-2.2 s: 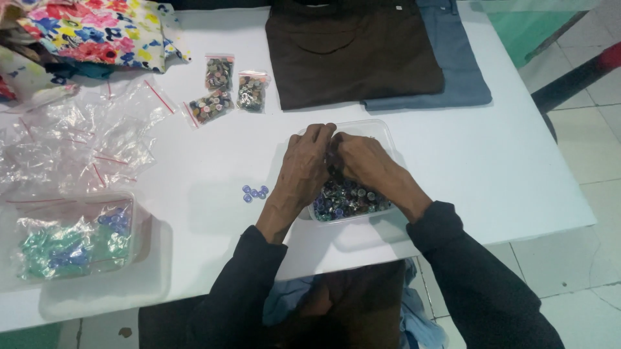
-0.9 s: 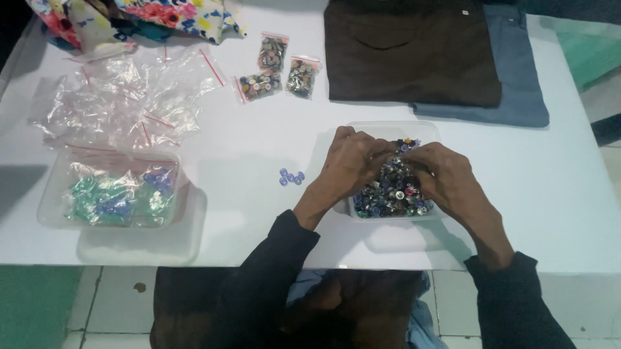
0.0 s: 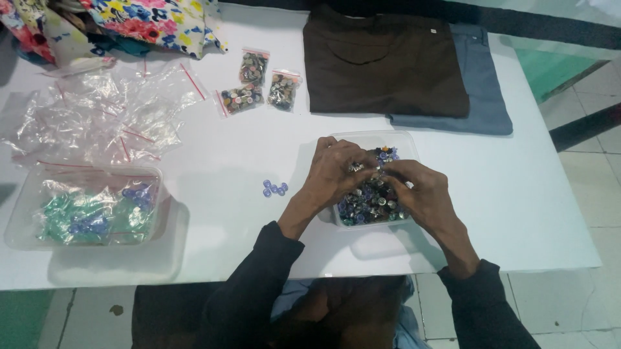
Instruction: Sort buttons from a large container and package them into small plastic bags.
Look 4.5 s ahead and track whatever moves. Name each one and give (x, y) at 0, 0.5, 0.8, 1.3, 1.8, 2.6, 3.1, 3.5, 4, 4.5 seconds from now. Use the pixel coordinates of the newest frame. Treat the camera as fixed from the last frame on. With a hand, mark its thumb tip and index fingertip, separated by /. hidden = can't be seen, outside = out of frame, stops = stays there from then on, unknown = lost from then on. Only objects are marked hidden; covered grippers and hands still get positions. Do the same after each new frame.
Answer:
small bunch of purple buttons: (275, 188) (275, 188) (275, 188) (275, 188) (269, 209) (267, 208) (267, 205) hidden hidden hidden
left hand: (375, 171)/(373, 167) (293, 224)/(287, 213) (256, 221)/(256, 213) (257, 228)/(247, 204) (258, 229)/(255, 199) (253, 224)/(245, 197) (255, 225)/(247, 197) (219, 203)/(224, 183) (232, 188)/(210, 169) (230, 195)/(211, 172)
right hand: (385, 178)/(384, 167) (297, 228)/(296, 213) (266, 224)/(264, 216) (270, 231)/(280, 199) (268, 230)/(269, 201) (266, 224)/(268, 197) (259, 224)/(262, 197) (226, 201)/(231, 183) (166, 163)/(153, 145) (191, 138)/(180, 131)

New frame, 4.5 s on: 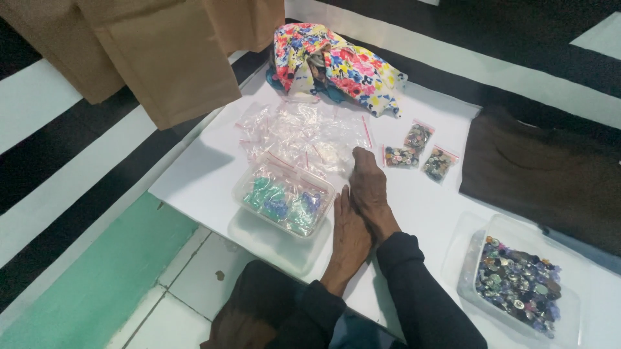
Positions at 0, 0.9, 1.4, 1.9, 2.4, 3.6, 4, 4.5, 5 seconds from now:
small clear zip bag: (349, 163) (418, 249) (429, 267) (436, 269) (424, 271) (442, 279) (391, 249) (391, 267) (407, 269)
small bunch of purple buttons: hidden hidden (405, 250) (405, 250) (405, 250) (405, 250) (405, 250) (405, 253) (418, 255)
left hand: (373, 220)/(368, 195) (396, 259)/(392, 254) (408, 286)/(416, 273) (413, 285)/(410, 274) (404, 279)/(411, 264) (432, 296)/(438, 288) (387, 250)/(395, 244) (396, 260)/(407, 253) (404, 265)/(414, 249)
right hand: (359, 163)/(355, 154) (422, 251)/(446, 235) (433, 297)/(436, 276) (428, 294)/(429, 281) (426, 303)/(417, 284) (457, 299)/(452, 283) (418, 268)/(422, 245) (416, 268)/(414, 262) (427, 260)/(426, 251)

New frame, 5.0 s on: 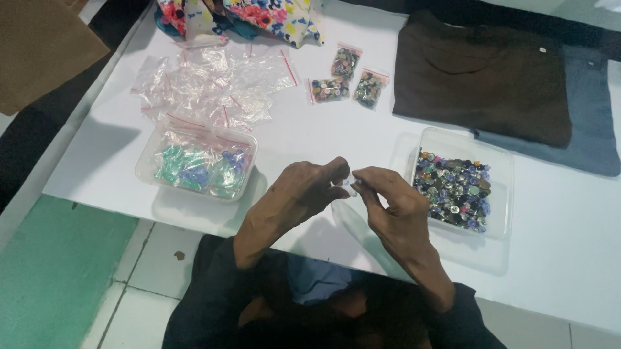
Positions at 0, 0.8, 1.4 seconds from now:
small clear zip bag: (343, 198) (326, 188) (331, 191)
small bunch of purple buttons: (351, 181) (340, 185) (337, 175)
left hand: (340, 195)/(348, 176) (319, 184)/(320, 169) (330, 188)/(331, 174)
right hand: (358, 184)/(354, 175) (351, 188)/(344, 171) (346, 179)/(342, 166)

